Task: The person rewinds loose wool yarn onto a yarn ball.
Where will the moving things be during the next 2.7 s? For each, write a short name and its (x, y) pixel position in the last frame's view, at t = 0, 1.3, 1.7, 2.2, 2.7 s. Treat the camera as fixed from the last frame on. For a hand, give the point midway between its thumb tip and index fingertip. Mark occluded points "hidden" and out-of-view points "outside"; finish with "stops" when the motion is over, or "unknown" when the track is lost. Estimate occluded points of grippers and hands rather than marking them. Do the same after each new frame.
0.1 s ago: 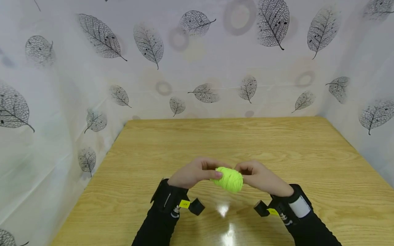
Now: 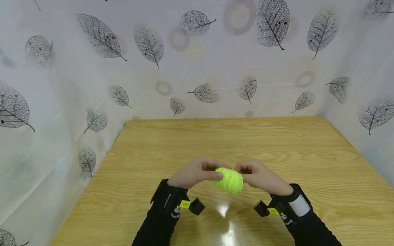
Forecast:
neon yellow yarn ball: (228, 180) (228, 176) (224, 166) (225, 167) (232, 167)
left hand: (227, 173) (229, 169) (224, 161) (224, 158) (225, 163)
right hand: (232, 177) (230, 167) (225, 168) (226, 167) (233, 159)

